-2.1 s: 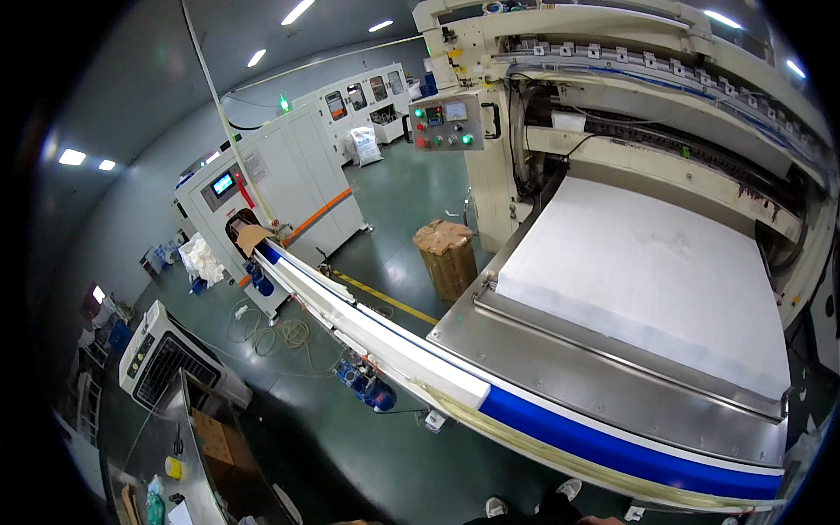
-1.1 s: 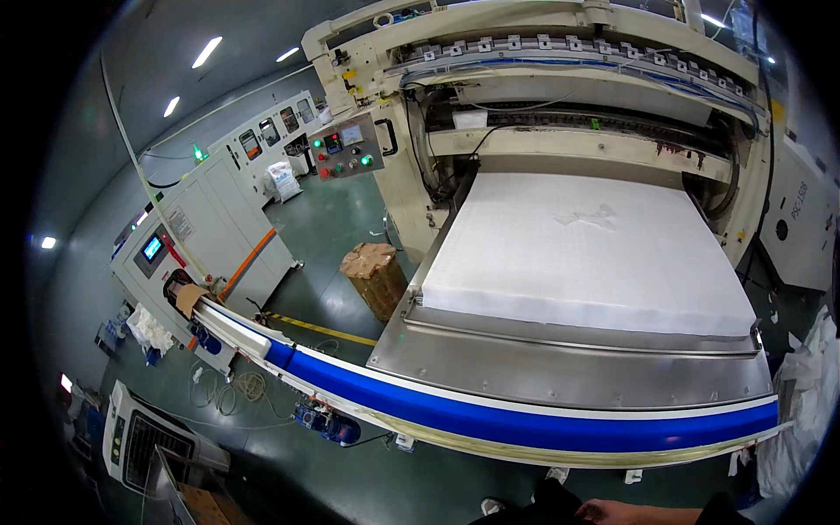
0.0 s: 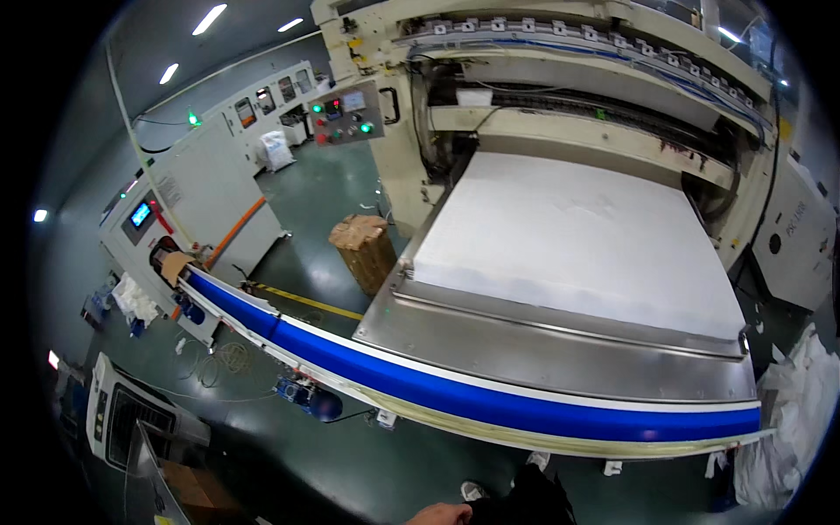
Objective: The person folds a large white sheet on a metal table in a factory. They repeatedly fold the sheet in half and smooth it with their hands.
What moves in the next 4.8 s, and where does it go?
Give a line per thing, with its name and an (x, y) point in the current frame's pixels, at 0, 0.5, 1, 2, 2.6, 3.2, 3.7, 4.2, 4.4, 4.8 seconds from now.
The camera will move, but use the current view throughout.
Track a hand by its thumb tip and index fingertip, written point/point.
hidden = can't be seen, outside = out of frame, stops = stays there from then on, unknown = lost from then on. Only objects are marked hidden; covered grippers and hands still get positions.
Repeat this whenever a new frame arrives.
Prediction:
long stack of folded white sheets: hidden hidden hidden hidden hidden (471, 263) (471, 263) (465, 265) (471, 268) (515, 282)
left hand: (466, 522)/(469, 519) outside (436, 524)/(440, 524) (486, 443)/(479, 444) (458, 322)/(452, 312) (462, 320)/(455, 310) (441, 296)/(435, 279) (428, 281)/(426, 269) (425, 287)/(424, 276) (411, 293)/(419, 278)
right hand: (577, 521)/(580, 512) outside (583, 520)/(588, 523) (575, 408)/(573, 411) (511, 317)/(512, 318) (442, 264)/(445, 266) (444, 263)/(448, 264) (443, 263)/(447, 264) (442, 262)/(446, 264) (544, 295)/(551, 304)

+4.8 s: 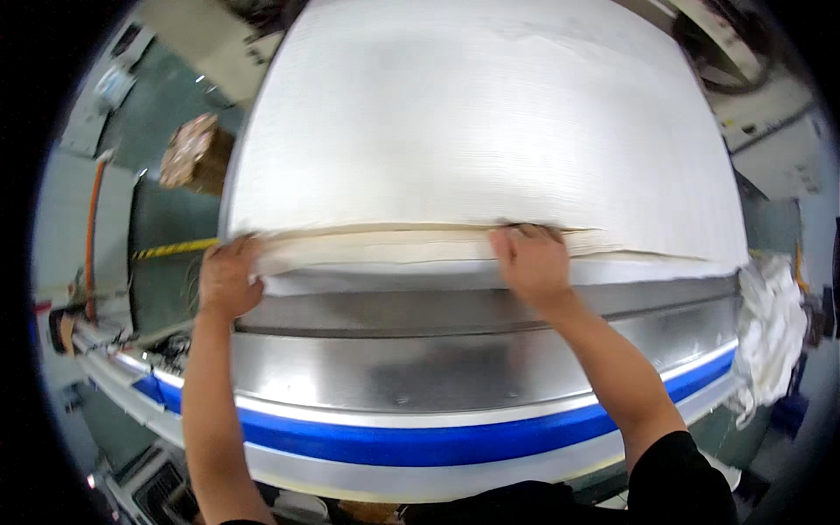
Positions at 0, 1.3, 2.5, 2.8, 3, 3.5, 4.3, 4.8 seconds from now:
long stack of folded white sheets: (440, 248) (622, 255) (518, 440) (540, 437) (557, 427) (476, 436) stops
left hand: (256, 277)/(258, 242) (213, 258)/(217, 246) (231, 422)/(225, 417) (232, 409)/(226, 394) (271, 401)/(264, 391) (443, 453)/(439, 445) (463, 492)/(454, 494) (445, 492)/(430, 491)
right hand: (500, 235)/(511, 241) (744, 284)/(741, 273) (720, 388)/(721, 388) (702, 402)/(701, 389) (690, 403)/(688, 388) (653, 399)/(656, 395) (573, 463)/(570, 457) (535, 427)/(538, 421)

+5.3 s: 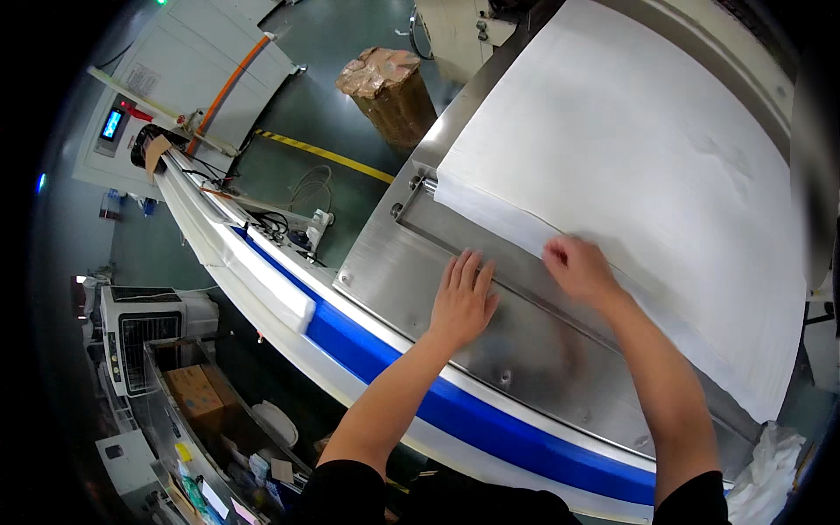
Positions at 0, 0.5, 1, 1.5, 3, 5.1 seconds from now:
long stack of folded white sheets: hidden (553, 237) (537, 230) (585, 268) (688, 362) (437, 407)
left hand: (497, 293)/(491, 265) (500, 288)/(490, 258) (464, 202)/(465, 175) (426, 215)/(442, 193) (357, 165)/(367, 162) (481, 272)/(475, 251)
right hand: (550, 253)/(552, 253) (494, 174)/(498, 175) (493, 170)/(500, 170) (623, 285)/(626, 291) (777, 450)/(781, 440) (585, 301)/(589, 300)

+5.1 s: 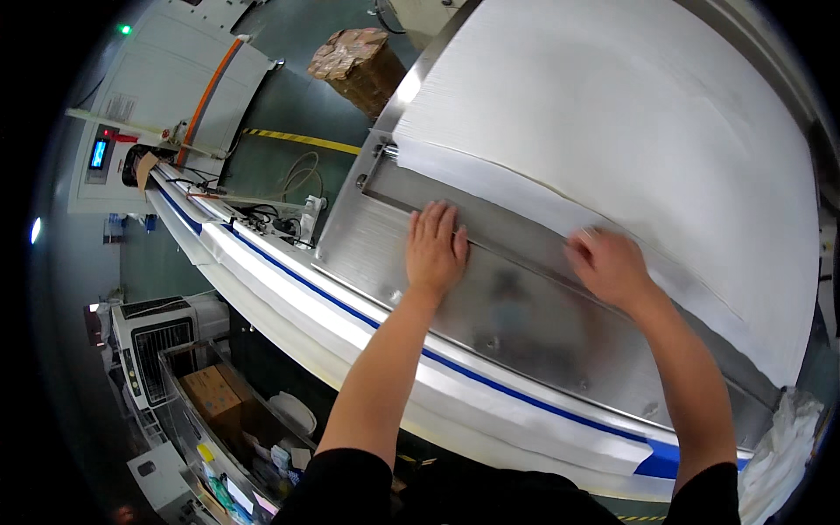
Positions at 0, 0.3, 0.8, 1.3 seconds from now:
left hand: (461, 231)/(453, 209) (471, 232)/(461, 208) (432, 178)/(422, 147) (429, 160)/(424, 139)
right hand: (576, 251)/(581, 251) (461, 129)/(467, 129) (460, 122)/(467, 121) (460, 121)/(468, 122)

